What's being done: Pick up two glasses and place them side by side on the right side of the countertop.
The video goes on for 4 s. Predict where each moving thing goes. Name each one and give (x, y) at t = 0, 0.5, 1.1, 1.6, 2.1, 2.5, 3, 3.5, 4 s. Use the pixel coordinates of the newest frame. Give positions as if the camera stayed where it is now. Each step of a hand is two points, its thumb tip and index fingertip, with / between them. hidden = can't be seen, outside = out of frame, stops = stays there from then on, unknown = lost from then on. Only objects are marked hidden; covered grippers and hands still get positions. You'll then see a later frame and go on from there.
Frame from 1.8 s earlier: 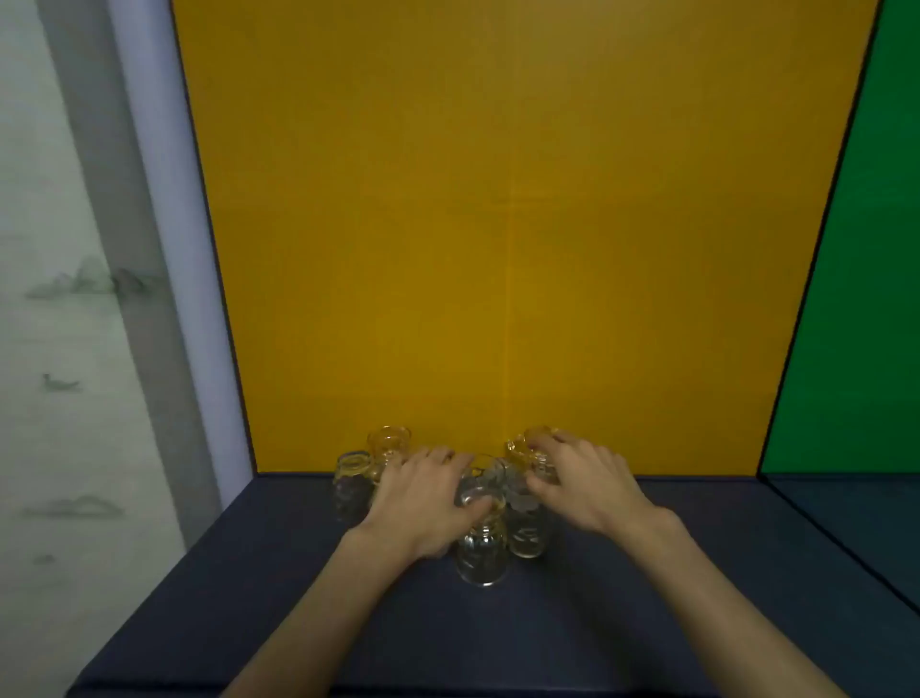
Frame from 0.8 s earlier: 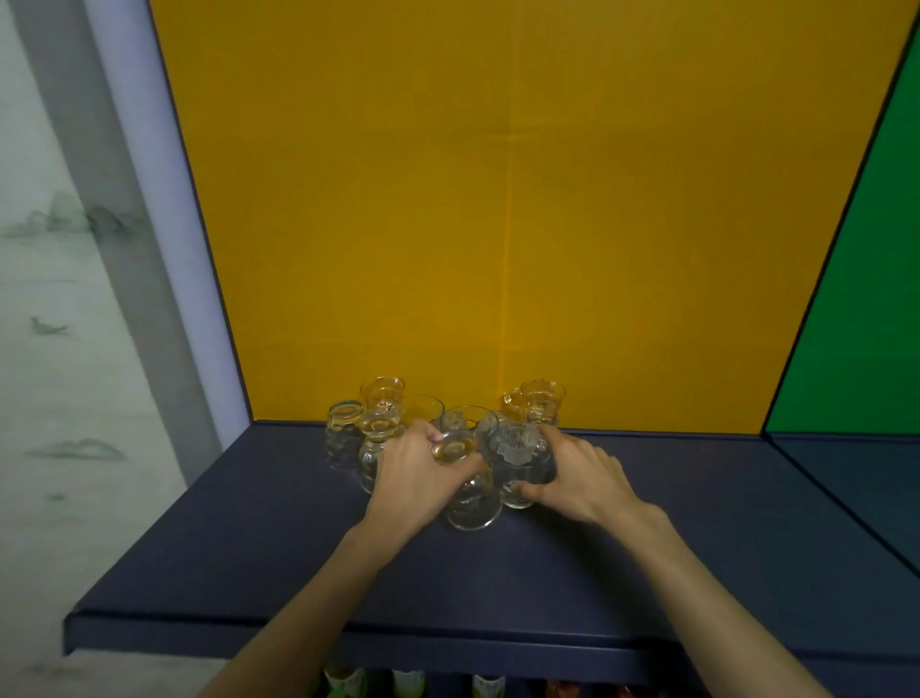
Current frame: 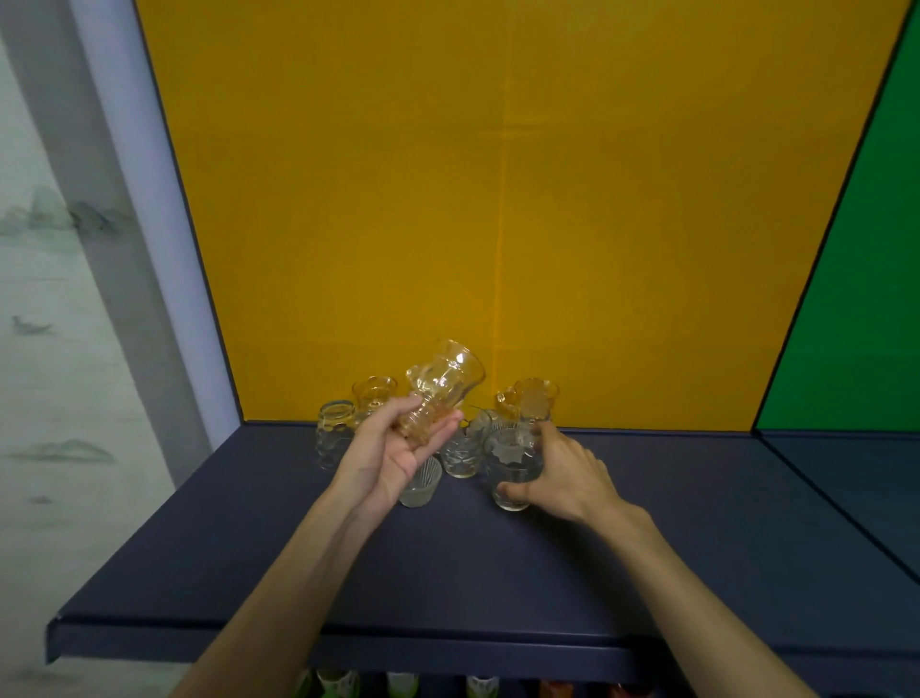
amber footed glass with handle: (443, 387) (436, 382) (415, 404) (498, 418) (847, 512) outside outside outside outside
clear glass tumbler: (513, 469) (503, 472) (493, 441) (587, 457) outside outside outside outside outside
left hand: (427, 400)/(431, 392) (423, 390)/(436, 381) (434, 419)/(407, 381) (518, 426)/(510, 402) (902, 539)/(855, 472) outside outside outside outside
right hand: (494, 488)/(531, 430) (473, 487)/(519, 437) (468, 450)/(513, 409) (560, 469)/(601, 430) outside outside outside outside outside

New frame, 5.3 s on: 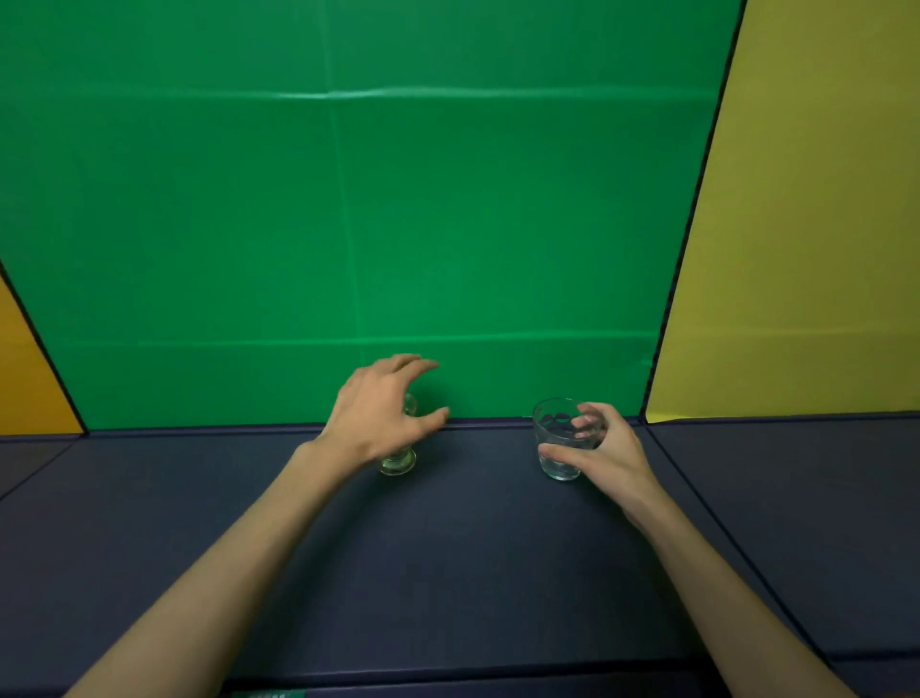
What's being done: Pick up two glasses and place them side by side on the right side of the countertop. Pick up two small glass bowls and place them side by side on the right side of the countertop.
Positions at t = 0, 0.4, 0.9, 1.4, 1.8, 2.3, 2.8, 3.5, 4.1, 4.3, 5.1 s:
clear glass tumbler: (563, 438) (595, 434) stops
left hand: (447, 410)/(432, 366) (511, 439)/(494, 393) (519, 432)/(497, 386) (401, 415)/(374, 369) (105, 472)/(75, 417) outside outside outside outside outside outside
right hand: (541, 449)/(574, 411) (573, 444)/(606, 408) (574, 433)/(611, 378) (441, 409)/(443, 376) (139, 455)/(148, 409) outside outside outside outside outside outside

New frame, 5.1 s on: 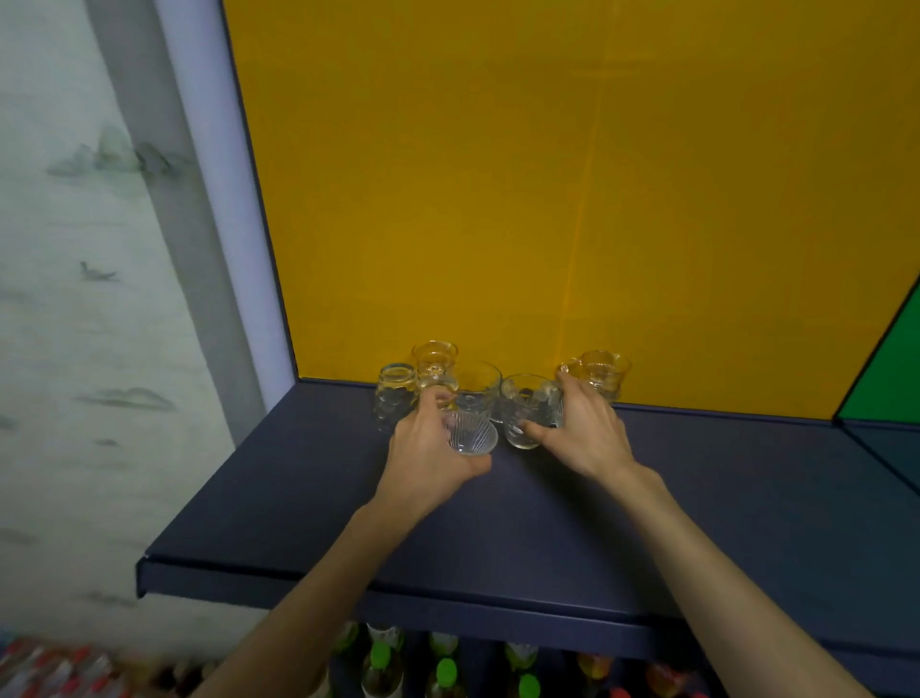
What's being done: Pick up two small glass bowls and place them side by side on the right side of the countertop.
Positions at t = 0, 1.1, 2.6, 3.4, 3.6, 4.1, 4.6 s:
small ribbed glass bowl: (470, 433) (507, 421) outside outside outside outside outside
clear glass tumbler: (528, 410) (611, 423) outside outside outside outside outside
left hand: (489, 458)/(454, 399) (528, 456)/(505, 396) outside outside outside outside outside
right hand: (519, 421)/(561, 371) (576, 427)/(630, 384) outside outside outside outside outside

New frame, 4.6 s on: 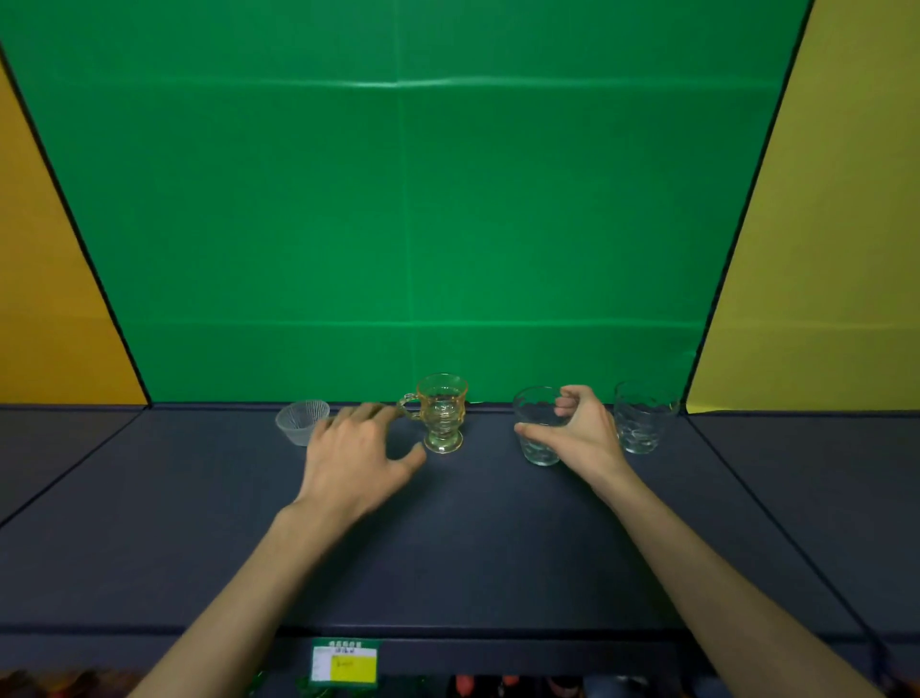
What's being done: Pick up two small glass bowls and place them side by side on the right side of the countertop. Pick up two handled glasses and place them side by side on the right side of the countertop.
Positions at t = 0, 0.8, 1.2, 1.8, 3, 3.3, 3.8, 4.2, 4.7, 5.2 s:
left hand: (421, 444)/(399, 417) (443, 459)/(421, 433) (434, 440)/(404, 413) (160, 505)/(143, 454) outside outside outside outside outside outside
right hand: (516, 424)/(561, 391) (528, 416)/(578, 375) (501, 412)/(507, 378) (187, 486)/(200, 445) outside outside outside outside outside outside

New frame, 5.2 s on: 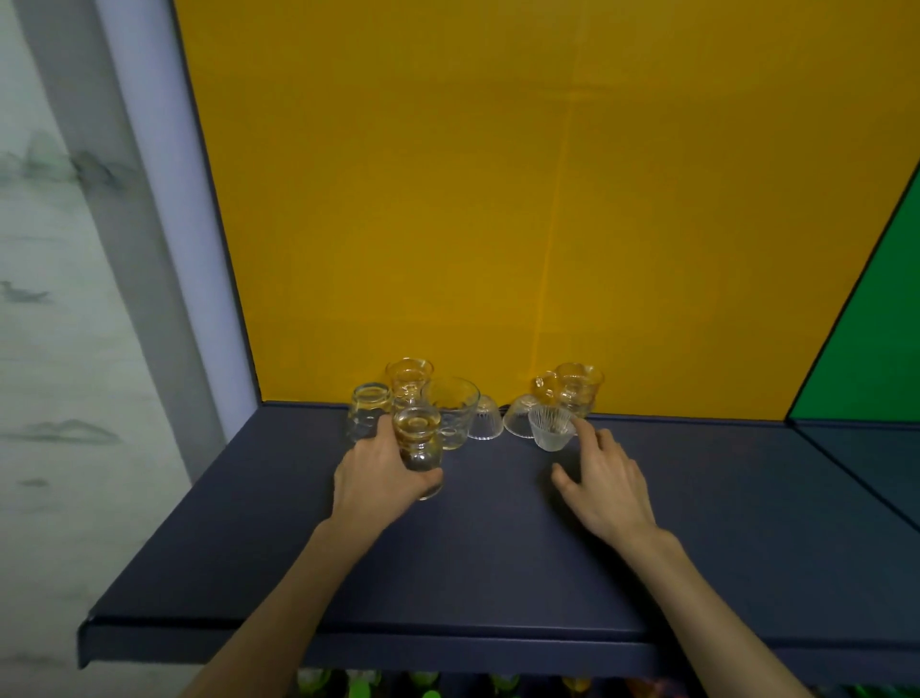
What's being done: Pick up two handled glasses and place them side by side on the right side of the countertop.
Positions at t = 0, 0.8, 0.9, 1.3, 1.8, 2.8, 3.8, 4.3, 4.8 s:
amber footed glass with handle: (418, 449) (436, 451) (436, 452) (457, 450) (599, 484) outside outside outside outside
small ribbed glass bowl: (553, 427) (553, 435) (557, 438) (571, 443) (728, 499) outside outside outside outside
left hand: (442, 467)/(401, 436) (456, 466)/(427, 403) (461, 461)/(431, 398) (486, 465)/(452, 404) (640, 504)/(598, 423) outside outside outside outside
right hand: (553, 466)/(574, 419) (535, 453)/(558, 446) (535, 457)/(565, 452) (551, 475)/(574, 421) (692, 516)/(739, 474) outside outside outside outside

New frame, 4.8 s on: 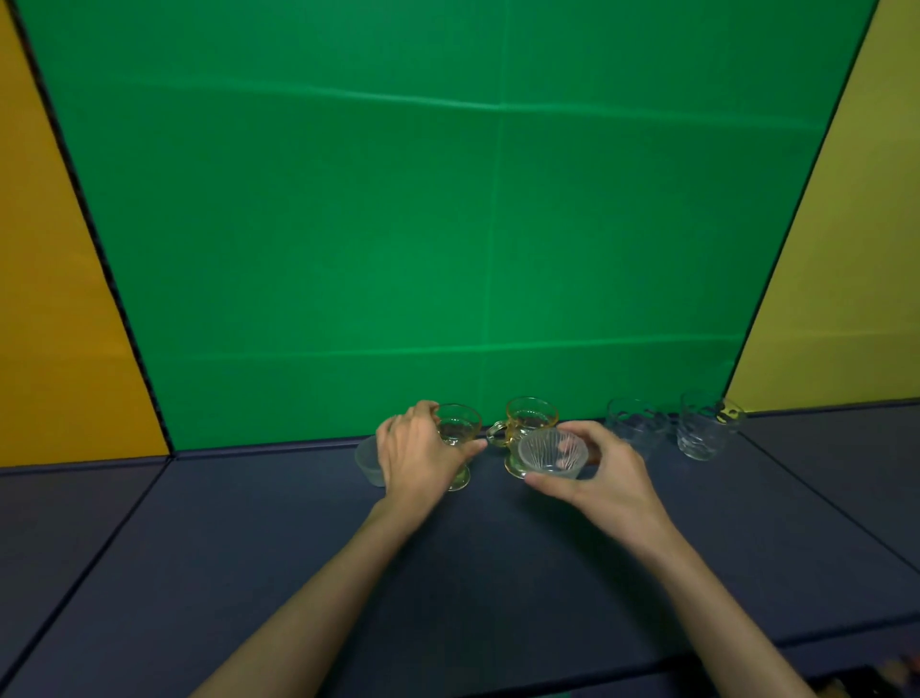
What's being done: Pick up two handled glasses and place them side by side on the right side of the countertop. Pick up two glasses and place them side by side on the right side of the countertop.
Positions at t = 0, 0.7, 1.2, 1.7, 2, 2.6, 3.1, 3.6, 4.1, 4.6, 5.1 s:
small ribbed glass bowl: (552, 453) (387, 477) (281, 460) (281, 463) (280, 470) (280, 470) (280, 470) hidden hidden hidden hidden
left hand: (487, 436)/(434, 404) (323, 471)/(306, 424) (204, 517)/(193, 460) (203, 512)/(192, 456) (183, 512)/(166, 462) outside outside outside outside outside outside
right hand: (525, 484)/(552, 437) (364, 516)/(386, 452) (257, 485)/(300, 437) (252, 484)/(309, 432) (229, 479)/(256, 431) (45, 605)/(62, 547) outside outside outside outside outside

